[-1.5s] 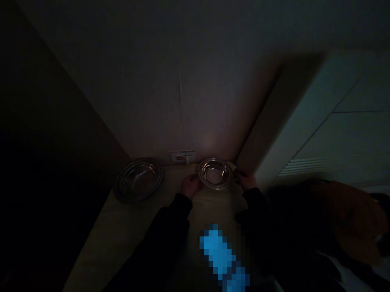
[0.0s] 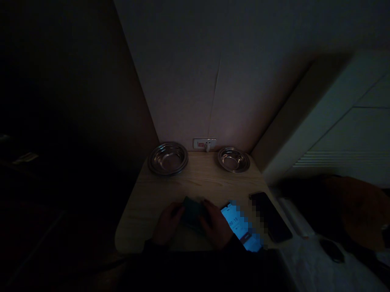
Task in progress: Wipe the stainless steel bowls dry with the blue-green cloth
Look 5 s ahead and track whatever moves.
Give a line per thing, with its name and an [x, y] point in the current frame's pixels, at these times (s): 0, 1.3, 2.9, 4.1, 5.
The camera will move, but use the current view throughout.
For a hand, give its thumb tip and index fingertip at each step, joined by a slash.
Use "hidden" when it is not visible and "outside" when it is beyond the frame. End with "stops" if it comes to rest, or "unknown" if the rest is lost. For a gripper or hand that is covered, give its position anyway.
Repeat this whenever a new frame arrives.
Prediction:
blue-green cloth: [193, 213] [197, 205] [202, 208] stops
left hand: [184, 207]/[185, 206] [186, 203]/[188, 197] [153, 168]/[153, 161] [155, 163]/[158, 158] [138, 160]/[142, 158]
right hand: [200, 217]/[200, 201] [206, 216]/[201, 205] [185, 153]/[188, 150] [181, 146]/[184, 145] [183, 158]/[184, 151]

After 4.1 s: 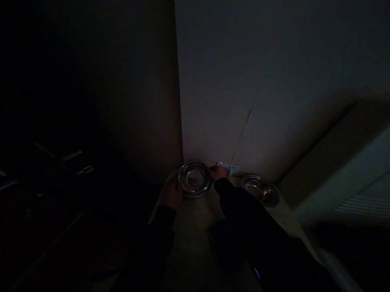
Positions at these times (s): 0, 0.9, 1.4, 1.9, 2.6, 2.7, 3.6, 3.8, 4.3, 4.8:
large stainless steel bowl: [194, 178] [193, 177] [196, 195] [190, 231] [193, 235] [193, 237] [195, 234] [199, 233] [201, 232] [205, 234]
blue-green cloth: [225, 243] [225, 243] [225, 243] [225, 243] [226, 242] [226, 242] [236, 248] [240, 260] [244, 259] [215, 253]
left hand: [181, 183]/[184, 178] [171, 181]/[173, 178] unknown
right hand: [206, 168]/[208, 167] [214, 184]/[213, 176] [220, 208]/[215, 198] [238, 223]/[233, 216] [226, 231]/[225, 220] [226, 229]/[226, 219] [238, 237]/[239, 226] [244, 251]/[243, 243] [246, 251]/[245, 239] [212, 275]/[208, 256]

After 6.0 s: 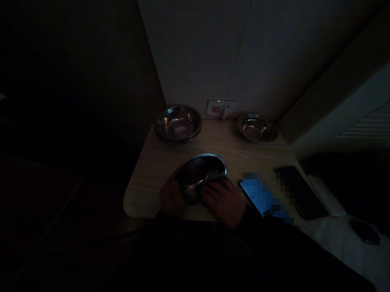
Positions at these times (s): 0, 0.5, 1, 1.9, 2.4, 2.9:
blue-green cloth: [210, 185] [196, 191] [192, 191] [218, 183] [199, 186] [199, 188]
right hand: [199, 200]/[194, 196] [197, 202]/[192, 193] [195, 201]/[190, 192] [210, 200]/[204, 193] [196, 202]/[188, 196] [196, 205]/[188, 197]

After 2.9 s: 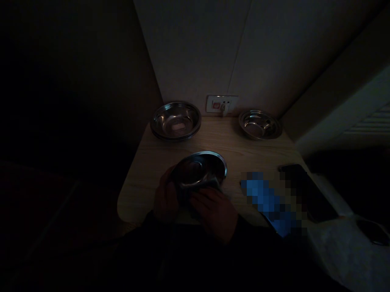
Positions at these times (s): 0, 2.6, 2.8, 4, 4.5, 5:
large stainless steel bowl: hidden [200, 177] [199, 176] [188, 173] stops
blue-green cloth: [198, 190] [216, 178] [187, 194] [197, 190] [199, 189] [208, 188]
right hand: [194, 208]/[186, 200] [204, 199]/[197, 193] [194, 208]/[184, 194] [192, 220]/[183, 204] [191, 214]/[183, 207] [196, 212]/[190, 209]

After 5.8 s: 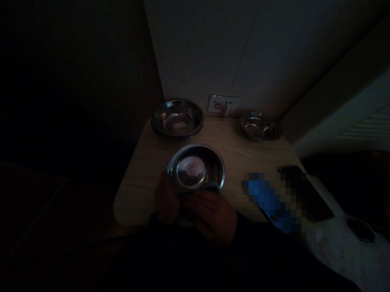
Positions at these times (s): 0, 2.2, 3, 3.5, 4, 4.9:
blue-green cloth: [196, 193] [217, 184] [215, 177] [197, 190] [195, 198] [220, 191]
left hand: [164, 173]/[178, 178] [179, 185]/[183, 166] [174, 183]/[180, 165] [173, 184]/[175, 166] [174, 185]/[178, 168] [168, 180]/[172, 166]
right hand: [195, 216]/[183, 204] [203, 206]/[193, 200] [202, 195]/[195, 192] [196, 204]/[185, 195] [191, 214]/[179, 199] [215, 209]/[203, 197]

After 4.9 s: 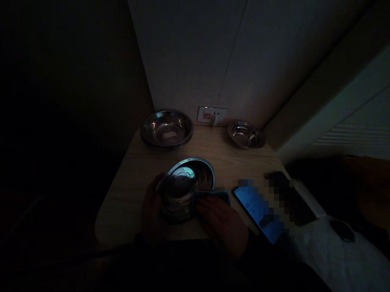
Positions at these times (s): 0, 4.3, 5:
blue-green cloth: [211, 200] [207, 185] [203, 197]
left hand: [157, 191]/[162, 176] [165, 195]/[167, 178] [155, 185]/[168, 189]
right hand: [206, 219]/[194, 207] [195, 205]/[187, 201] [193, 219]/[185, 215]

